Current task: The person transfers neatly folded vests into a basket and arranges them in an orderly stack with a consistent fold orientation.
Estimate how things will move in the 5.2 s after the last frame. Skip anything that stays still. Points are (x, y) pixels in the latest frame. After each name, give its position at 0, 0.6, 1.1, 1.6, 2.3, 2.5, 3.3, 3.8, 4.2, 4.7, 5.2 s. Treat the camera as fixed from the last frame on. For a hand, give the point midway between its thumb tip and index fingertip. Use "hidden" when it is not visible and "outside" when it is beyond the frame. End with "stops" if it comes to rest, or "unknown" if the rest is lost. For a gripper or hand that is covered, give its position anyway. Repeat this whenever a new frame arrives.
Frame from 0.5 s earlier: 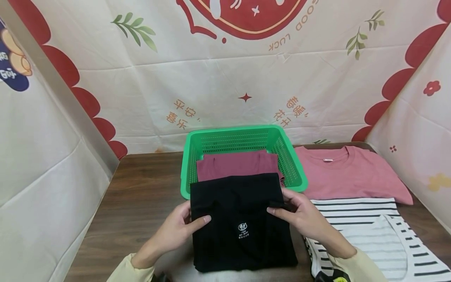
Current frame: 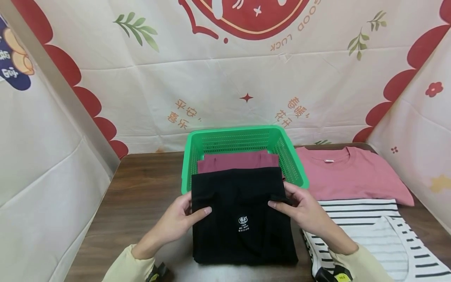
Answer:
folded black vest: (242, 215) (244, 207) (244, 200) (244, 190) (243, 179) (244, 176) (243, 169) (242, 169) (242, 166) (242, 162) (243, 160)
left hand: (220, 201) (220, 191) (220, 182) (220, 173) (220, 164) (220, 160) (221, 152) (220, 151) (220, 148) (221, 144) (222, 140)
right hand: (275, 193) (278, 185) (278, 178) (276, 167) (273, 157) (273, 154) (273, 148) (273, 149) (273, 146) (273, 142) (275, 140)

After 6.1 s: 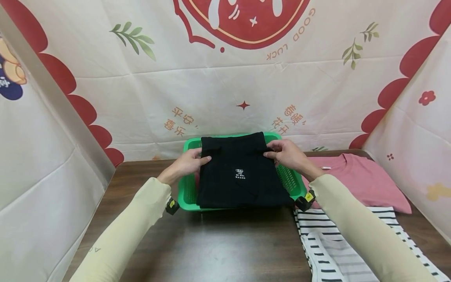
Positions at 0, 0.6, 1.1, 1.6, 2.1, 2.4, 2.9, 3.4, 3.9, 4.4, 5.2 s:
left hand: (219, 154) (218, 156) (215, 154) (213, 153) (216, 153) (218, 156) (216, 163) (217, 165) (215, 165) (216, 166) (217, 168)
right hand: (271, 153) (269, 152) (269, 152) (269, 151) (269, 151) (270, 154) (269, 155) (269, 157) (273, 160) (285, 164) (297, 187)

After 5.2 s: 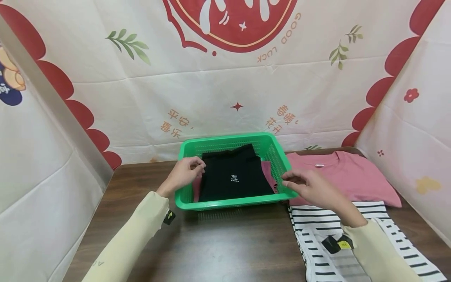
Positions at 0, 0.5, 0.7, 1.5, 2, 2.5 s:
left hand: (212, 168) (219, 175) (222, 177) (239, 201) (256, 218) (266, 228)
right hand: (289, 183) (293, 189) (295, 190) (317, 198) (329, 201) (344, 205)

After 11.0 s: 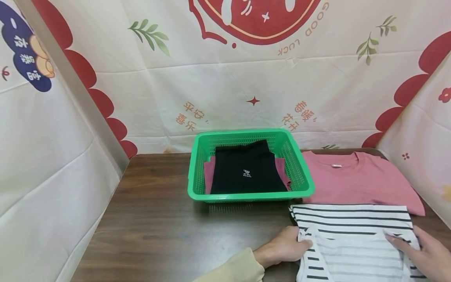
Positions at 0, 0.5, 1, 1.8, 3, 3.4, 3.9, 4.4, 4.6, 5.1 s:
folded black-and-white striped vest: (355, 247) (356, 244) (358, 241) (358, 239) (316, 219) (298, 205) (282, 195) (270, 187) (266, 182) (257, 173)
left hand: (319, 243) (320, 233) (321, 229) (323, 230) (282, 203) (260, 190) (244, 181) (233, 175) (228, 171) (220, 161)
right hand: (400, 228) (404, 225) (404, 221) (398, 217) unknown

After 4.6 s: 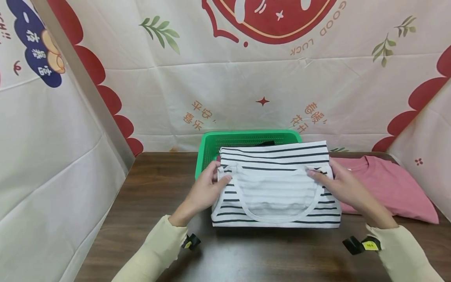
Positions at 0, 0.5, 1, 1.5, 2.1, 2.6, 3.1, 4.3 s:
folded black-and-white striped vest: (276, 185) (266, 175) (261, 171) (258, 166) (255, 161) (255, 162) (255, 164) (254, 166)
left hand: (237, 172) (229, 162) (225, 156) (223, 151) (221, 148) (223, 151) (223, 154) (223, 155)
right hand: (316, 166) (306, 154) (298, 149) (296, 142) (294, 136) (294, 143) (295, 150) (295, 154)

